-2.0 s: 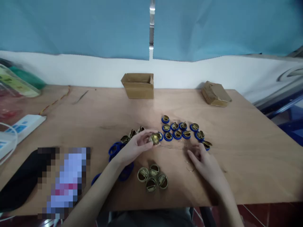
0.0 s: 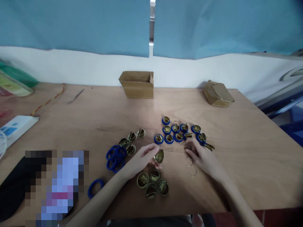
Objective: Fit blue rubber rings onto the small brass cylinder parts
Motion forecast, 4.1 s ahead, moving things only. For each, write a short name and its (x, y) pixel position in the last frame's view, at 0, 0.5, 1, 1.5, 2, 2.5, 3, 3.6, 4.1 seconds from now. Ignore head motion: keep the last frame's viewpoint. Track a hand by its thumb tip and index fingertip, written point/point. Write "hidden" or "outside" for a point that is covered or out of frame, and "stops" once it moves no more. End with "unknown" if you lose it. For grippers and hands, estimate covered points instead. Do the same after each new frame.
small brass cylinder part: (160, 156) (159, 155) (158, 151) (152, 146) (152, 144) (151, 146) (154, 149) (158, 151) (158, 151)
thin curved wire clip: (188, 150) (186, 150) (170, 148) (163, 146) (161, 150) (160, 152) (162, 150) stops
left hand: (162, 147)/(160, 156) (160, 146)/(160, 155) (154, 146)/(159, 145) (148, 142)/(157, 144) (147, 140)/(156, 143) (146, 139)/(156, 146) (149, 145)/(157, 145) (160, 153)/(161, 149) (160, 154)/(160, 148)
right hand: (188, 149)/(186, 144) (188, 149)/(181, 148) (177, 145)/(171, 146) (169, 144)/(166, 148) (166, 148)/(165, 152) (164, 150)/(161, 155) (166, 147)/(166, 155) (167, 145)/(168, 154) (167, 148)/(170, 157)

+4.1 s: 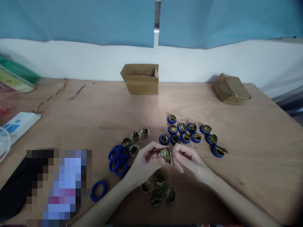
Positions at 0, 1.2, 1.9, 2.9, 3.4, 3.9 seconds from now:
small brass cylinder part: (165, 155) (167, 163) (166, 165) (165, 163) (166, 158) (164, 158)
left hand: (167, 159)/(166, 152) (162, 154)/(165, 161) (163, 161)/(166, 163) (162, 157)/(166, 161) (168, 162)/(164, 154) (163, 164)/(170, 151)
right hand: (175, 153)/(178, 163) (168, 169)/(171, 175) (169, 175)/(165, 178) (168, 170)/(168, 169) (175, 156)/(179, 160) (168, 159)/(169, 156)

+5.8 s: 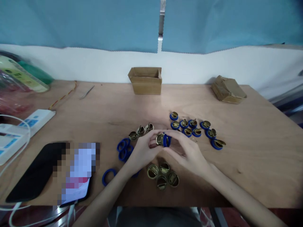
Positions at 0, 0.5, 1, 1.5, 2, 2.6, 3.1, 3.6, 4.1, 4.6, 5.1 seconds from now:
small brass cylinder part: (161, 139) (161, 140) (166, 143) (170, 145) (169, 143) (169, 144) (169, 144) (171, 148) (172, 150) (169, 142) (169, 143)
blue rubber ring: (166, 140) (164, 142) (165, 143) (169, 144) (170, 142) (168, 143) (169, 143) (172, 146) (172, 147) (169, 140) (170, 141)
left hand: (166, 146)/(167, 133) (165, 145)/(169, 132) (167, 148)/(170, 134) (169, 150)/(172, 134) (168, 147)/(172, 132) (166, 145)/(169, 133) (166, 143)/(169, 129) (167, 149)/(174, 140) (170, 150)/(175, 144) (167, 142)/(170, 133) (171, 149)/(172, 136)
right hand: (166, 148)/(165, 132) (165, 149)/(160, 135) (166, 149)/(162, 137) (165, 155)/(168, 127) (177, 145)/(174, 129) (175, 141)/(172, 139) (174, 141)/(178, 150) (176, 141)/(174, 147) (173, 143)/(177, 149) (174, 141)/(176, 147) (175, 141)/(175, 146)

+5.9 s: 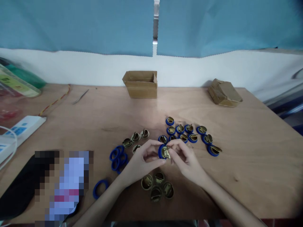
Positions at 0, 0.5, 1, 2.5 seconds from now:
small brass cylinder part: (165, 152) (157, 155) (159, 154) (164, 158)
blue rubber ring: (163, 152) (158, 151) (160, 152) (165, 158)
thin curved wire clip: (169, 148) (188, 137) hidden hidden
left hand: (165, 160)/(163, 147) (164, 161)/(162, 152) (164, 158)/(165, 154) (168, 167)/(171, 151)
right hand: (169, 150)/(168, 148) (195, 139)/(191, 137) (193, 149)/(193, 145) (178, 152)/(184, 162)

